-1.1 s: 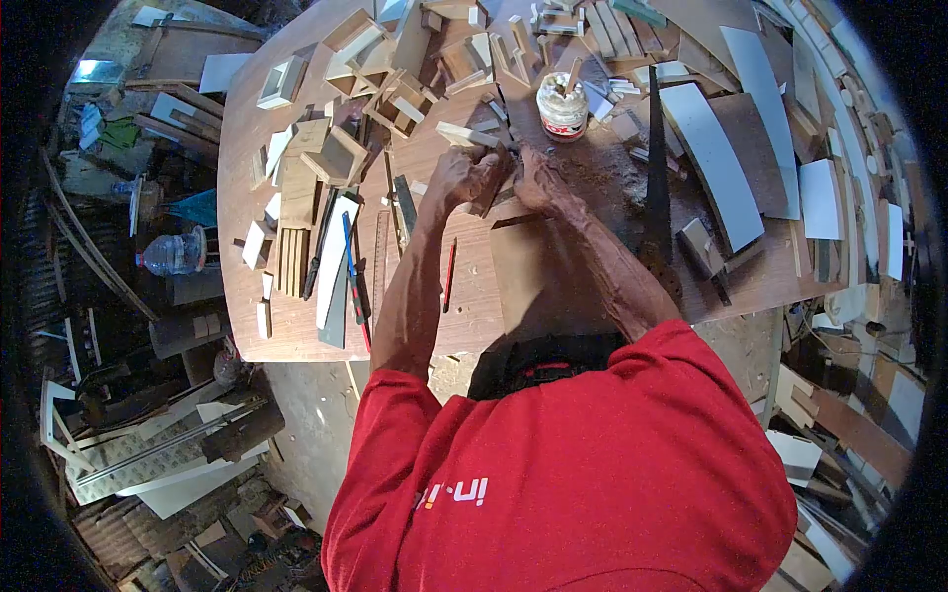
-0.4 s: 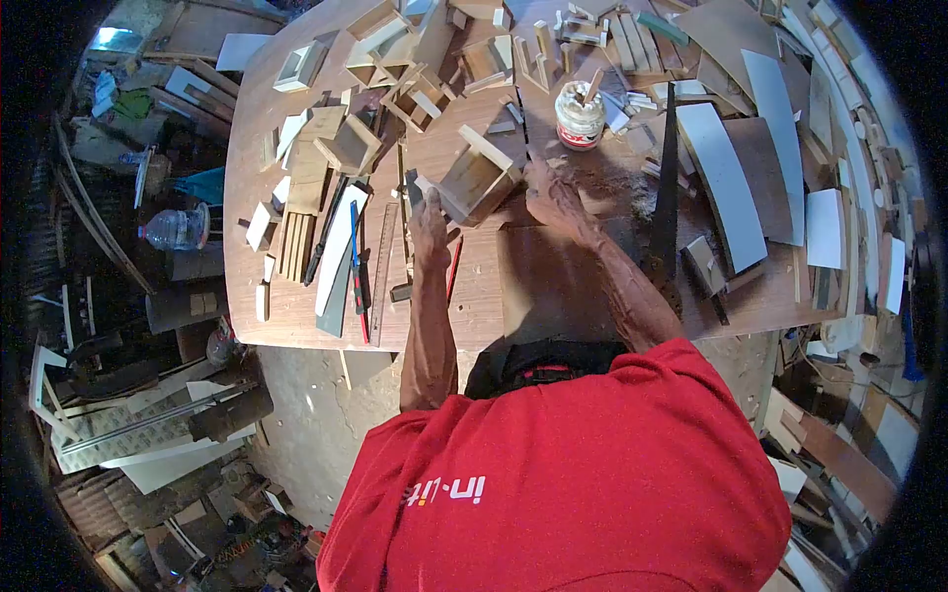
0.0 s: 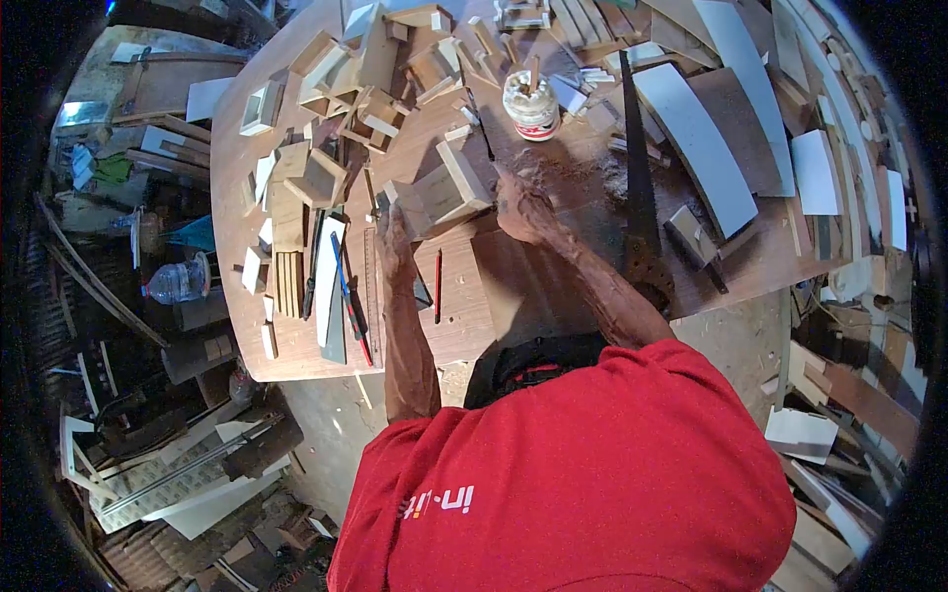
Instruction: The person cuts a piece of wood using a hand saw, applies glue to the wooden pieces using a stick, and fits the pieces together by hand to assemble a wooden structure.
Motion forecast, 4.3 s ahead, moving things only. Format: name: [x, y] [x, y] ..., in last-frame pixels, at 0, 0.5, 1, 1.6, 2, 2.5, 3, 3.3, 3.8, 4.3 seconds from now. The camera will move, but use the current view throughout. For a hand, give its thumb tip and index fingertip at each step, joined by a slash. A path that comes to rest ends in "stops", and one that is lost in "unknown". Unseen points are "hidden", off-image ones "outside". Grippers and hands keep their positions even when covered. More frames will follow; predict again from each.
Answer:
left hand: [394, 210]/[406, 199] [396, 207]/[401, 201] [394, 211]/[406, 205] [396, 201]/[410, 198] [407, 211]/[400, 196] [412, 200]/[404, 193] [436, 168]/[433, 167] [451, 180]/[446, 175] [447, 166]/[452, 170] [454, 172]/[452, 172]
right hand: [507, 207]/[501, 167] [491, 178]/[483, 141] [488, 181]/[484, 159] [489, 174]/[479, 147] [496, 170]/[480, 140] [493, 176]/[482, 151] [491, 175]/[484, 151] [473, 159]/[471, 157] [484, 163]/[473, 157] [488, 178]/[478, 152]

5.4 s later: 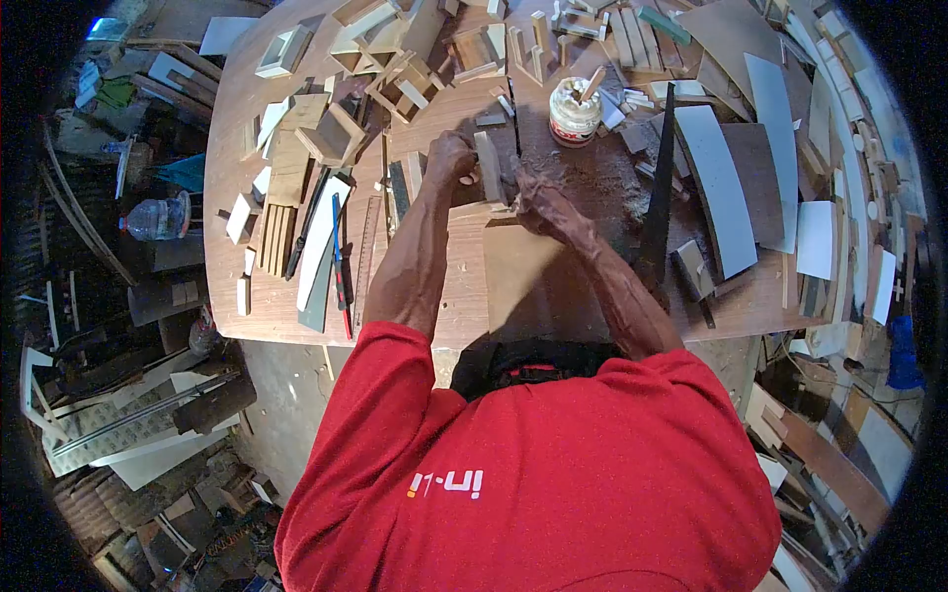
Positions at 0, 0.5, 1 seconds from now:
left hand: [476, 160]/[473, 155] [467, 158]/[464, 156] [408, 231]/[399, 210]
right hand: [523, 201]/[513, 168] [538, 221]/[534, 184] [517, 216]/[513, 184]

